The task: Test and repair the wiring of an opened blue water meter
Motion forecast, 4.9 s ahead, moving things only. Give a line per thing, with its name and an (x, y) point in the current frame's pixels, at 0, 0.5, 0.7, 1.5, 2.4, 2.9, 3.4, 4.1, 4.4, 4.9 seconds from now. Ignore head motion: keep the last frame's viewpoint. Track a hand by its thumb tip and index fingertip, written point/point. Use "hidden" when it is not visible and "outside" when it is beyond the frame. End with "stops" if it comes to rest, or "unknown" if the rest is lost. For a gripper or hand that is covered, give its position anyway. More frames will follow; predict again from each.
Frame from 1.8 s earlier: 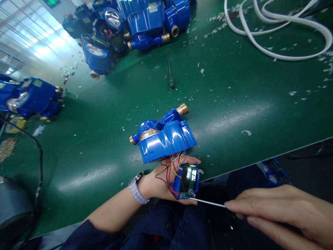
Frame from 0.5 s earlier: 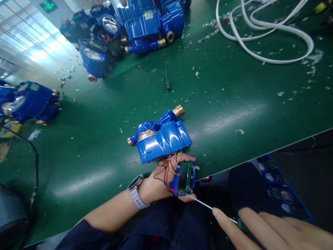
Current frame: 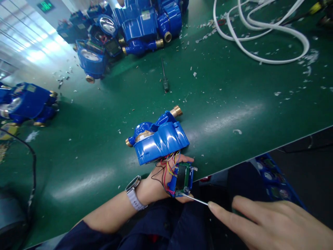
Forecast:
thin screwdriver with green handle: hidden hidden (202, 202) (197, 200) (196, 201) (195, 202) (194, 200) (197, 199) (199, 198) (202, 197)
left hand: (191, 207)/(191, 161) (191, 206)/(192, 162) (191, 205)/(191, 162) (191, 206)/(190, 161) (192, 196)/(190, 161) unknown

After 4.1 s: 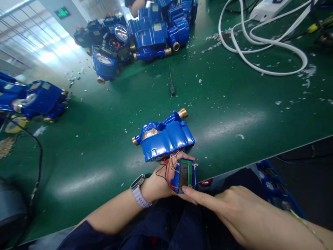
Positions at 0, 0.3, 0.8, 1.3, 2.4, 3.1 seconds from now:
LCD circuit board in blue tray: (185, 176) (185, 175) (188, 180) (188, 181) (186, 181) (171, 184)
thin screwdriver with green handle: (201, 199) (203, 198) (206, 196) (198, 198) hidden (185, 193)
left hand: (197, 199)/(193, 160) (196, 209)/(191, 158) (204, 219)/(196, 164) (204, 217)/(197, 166) (199, 230)/(197, 170) (180, 215)/(170, 168)
right hand: (225, 206)/(183, 190) (208, 209)/(181, 189) (227, 203)/(200, 195) (241, 214)/(202, 201) (199, 210)/(177, 198) (184, 197)/(171, 177)

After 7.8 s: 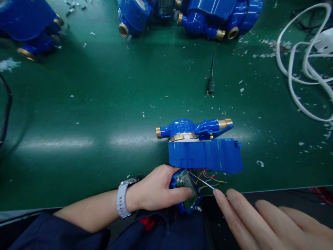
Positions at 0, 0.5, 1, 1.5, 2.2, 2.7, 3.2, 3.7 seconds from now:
LCD circuit board in blue tray: (187, 190) (186, 187) (186, 186) (185, 187) (181, 193) (183, 194) stops
thin screwdriver with green handle: hidden hidden (206, 180) (204, 179) (206, 179) (207, 181) (212, 185) (212, 185)
left hand: (191, 191)/(202, 177) (184, 188)/(199, 179) (185, 186)/(200, 168) (184, 186)/(201, 166) (183, 196)/(196, 185) (193, 188)/(196, 187) (192, 186)/(192, 190) (193, 187)/(187, 192)

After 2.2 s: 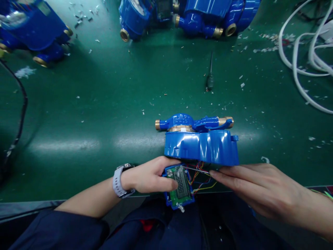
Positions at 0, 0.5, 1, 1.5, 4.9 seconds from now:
opened blue water meter body: (198, 141) (198, 142) (198, 144) (198, 143) (204, 153)
LCD circuit board in blue tray: (178, 185) (180, 187) (181, 187) (180, 188) (195, 219)
thin screwdriver with green handle: (204, 172) (205, 174) (209, 178) (209, 177) hidden
left hand: (180, 188)/(194, 179) (189, 180)/(194, 181) (189, 178)/(190, 183) (190, 179)/(185, 186) (205, 248)/(200, 222)
right hand: (238, 178)/(211, 174) (241, 181)/(214, 176) (259, 202)/(219, 188) (257, 193)/(223, 185) unknown

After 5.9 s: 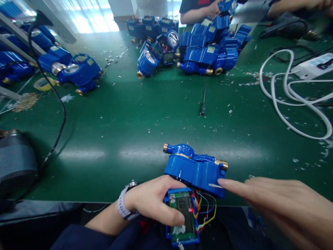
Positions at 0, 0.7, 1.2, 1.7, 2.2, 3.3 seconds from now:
opened blue water meter body: (195, 169) (194, 170) (193, 171) (194, 174) (196, 177) (195, 172)
LCD circuit board in blue tray: (182, 217) (186, 223) (187, 224) (187, 226) (186, 226) (183, 223)
thin screwdriver with green handle: (217, 186) (205, 203) (212, 211) (217, 209) hidden (196, 206)
left hand: (187, 227)/(194, 212) (187, 238)/(195, 219) (186, 216)/(194, 216) (191, 220)/(198, 217) (191, 226)/(199, 214) (185, 227)/(190, 217)
right hand: (256, 194)/(218, 182) (205, 204)/(184, 191) (205, 209)/(183, 196) (217, 213)/(200, 192) outside/(197, 243) (230, 211)/(201, 207)

